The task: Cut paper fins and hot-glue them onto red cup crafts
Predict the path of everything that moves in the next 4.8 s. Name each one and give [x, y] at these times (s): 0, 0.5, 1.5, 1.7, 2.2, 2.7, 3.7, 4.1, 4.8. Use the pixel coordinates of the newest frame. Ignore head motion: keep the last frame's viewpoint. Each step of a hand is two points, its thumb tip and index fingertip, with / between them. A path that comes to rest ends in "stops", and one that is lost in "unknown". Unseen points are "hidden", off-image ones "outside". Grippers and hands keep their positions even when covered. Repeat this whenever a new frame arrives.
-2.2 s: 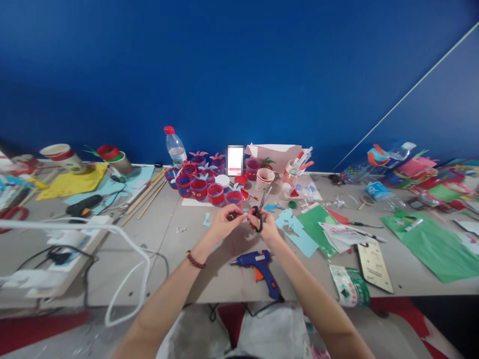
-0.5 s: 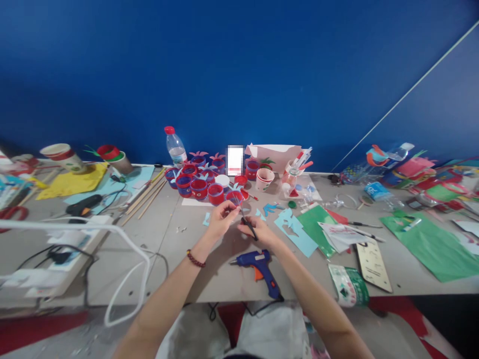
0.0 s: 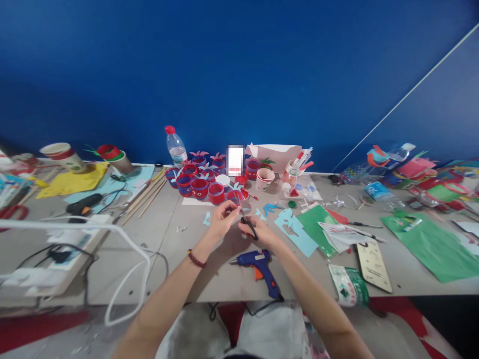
black-handled scissors: [246, 221] [246, 221] [258, 210] [259, 210] [246, 220] [246, 221] [247, 220] [248, 220] [257, 211]
left hand: [242, 209]/[235, 214] [240, 208]/[235, 213] [249, 217]/[245, 221] [248, 216]/[244, 219] [241, 207]/[236, 211] [240, 208]/[236, 212] [240, 208]/[236, 212] [242, 208]/[236, 213] [245, 212]/[243, 215]
right hand: [238, 226]/[241, 229] [238, 226]/[243, 231] [247, 213]/[249, 216] [247, 212]/[250, 216] [237, 224]/[241, 226] [236, 227]/[240, 229] [237, 225]/[243, 230] [239, 221]/[245, 229] [245, 214]/[248, 217]

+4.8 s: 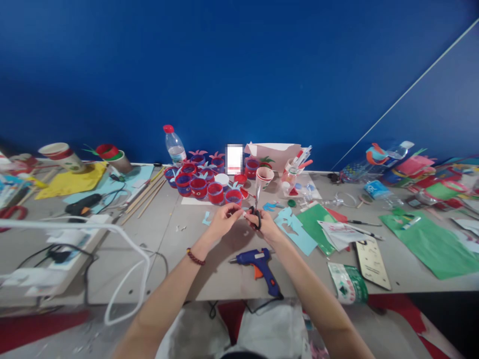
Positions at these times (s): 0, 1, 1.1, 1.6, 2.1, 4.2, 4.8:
black-handled scissors: [256, 210] [245, 220] [245, 220] [246, 220] [246, 221] [257, 208] [256, 207]
right hand: [244, 213]/[248, 216] [236, 225]/[240, 227] [236, 225]/[240, 227] [236, 225]/[240, 227] [236, 224]/[240, 227] [245, 211]/[248, 222] [250, 208]/[257, 218]

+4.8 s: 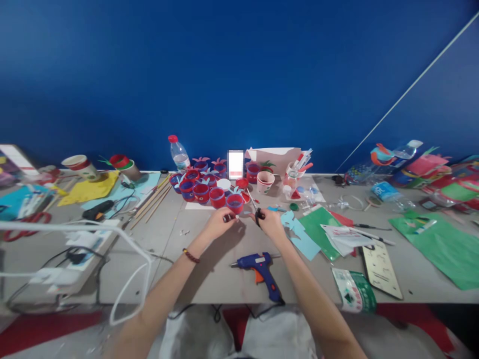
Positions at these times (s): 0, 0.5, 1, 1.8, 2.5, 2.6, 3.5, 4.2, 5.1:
black-handled scissors: [257, 210] [254, 211] [253, 212] [263, 217] [268, 220] stops
left hand: [239, 219]/[236, 221] [236, 226]/[237, 225] [229, 224]/[235, 225] [229, 222]/[235, 226] [229, 221]/[234, 224] [228, 221]/[234, 224] [231, 223]/[237, 226] [233, 220]/[236, 216] [238, 221]/[239, 219]
right hand: [251, 212]/[259, 222] [252, 216]/[256, 223] [251, 216]/[256, 224] [264, 225]/[270, 228] [274, 223]/[277, 223] [274, 224]/[277, 222] [239, 223]/[237, 219] [246, 220]/[242, 222] [239, 225]/[240, 227]

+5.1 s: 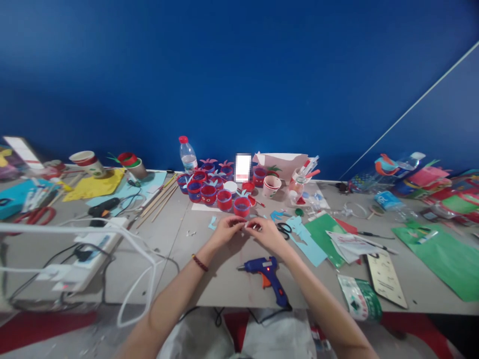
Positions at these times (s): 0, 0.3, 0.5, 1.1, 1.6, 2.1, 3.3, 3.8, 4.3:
blue hot glue gun: [267, 271] [267, 271] [267, 271] [267, 271] [269, 271] [285, 260] [269, 234] stops
right hand: [247, 228]/[247, 230] [250, 229]/[249, 229] [252, 230]/[250, 229] [275, 265]/[284, 277] [268, 283]/[278, 286] [279, 269]/[277, 270] [264, 234]/[260, 242] [262, 234]/[261, 244] [260, 236]/[262, 246]

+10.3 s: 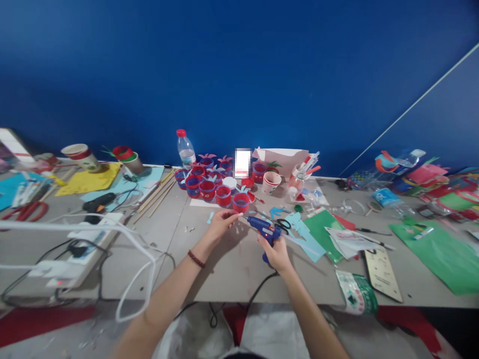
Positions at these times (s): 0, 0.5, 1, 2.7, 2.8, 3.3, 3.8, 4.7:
blue hot glue gun: [266, 230] [267, 229] [266, 230] [262, 234] [261, 235] [257, 236] [270, 233] [266, 258]
small white paper fin: [242, 214] [242, 213] [242, 214] [239, 215] [239, 215] [238, 214] [235, 209] [232, 206]
left hand: [243, 214]/[240, 216] [243, 213]/[239, 216] [243, 213]/[240, 217] [239, 215]/[235, 217] [238, 216]/[234, 217] [238, 216]/[233, 217] [235, 209]/[231, 214] [234, 207]/[231, 209]
right hand: [259, 235]/[260, 242] [260, 234]/[264, 244] [260, 233]/[263, 244] [255, 238]/[258, 240] [255, 238]/[257, 239] [257, 241]/[254, 235] [263, 233]/[262, 244] [265, 254]/[269, 274]

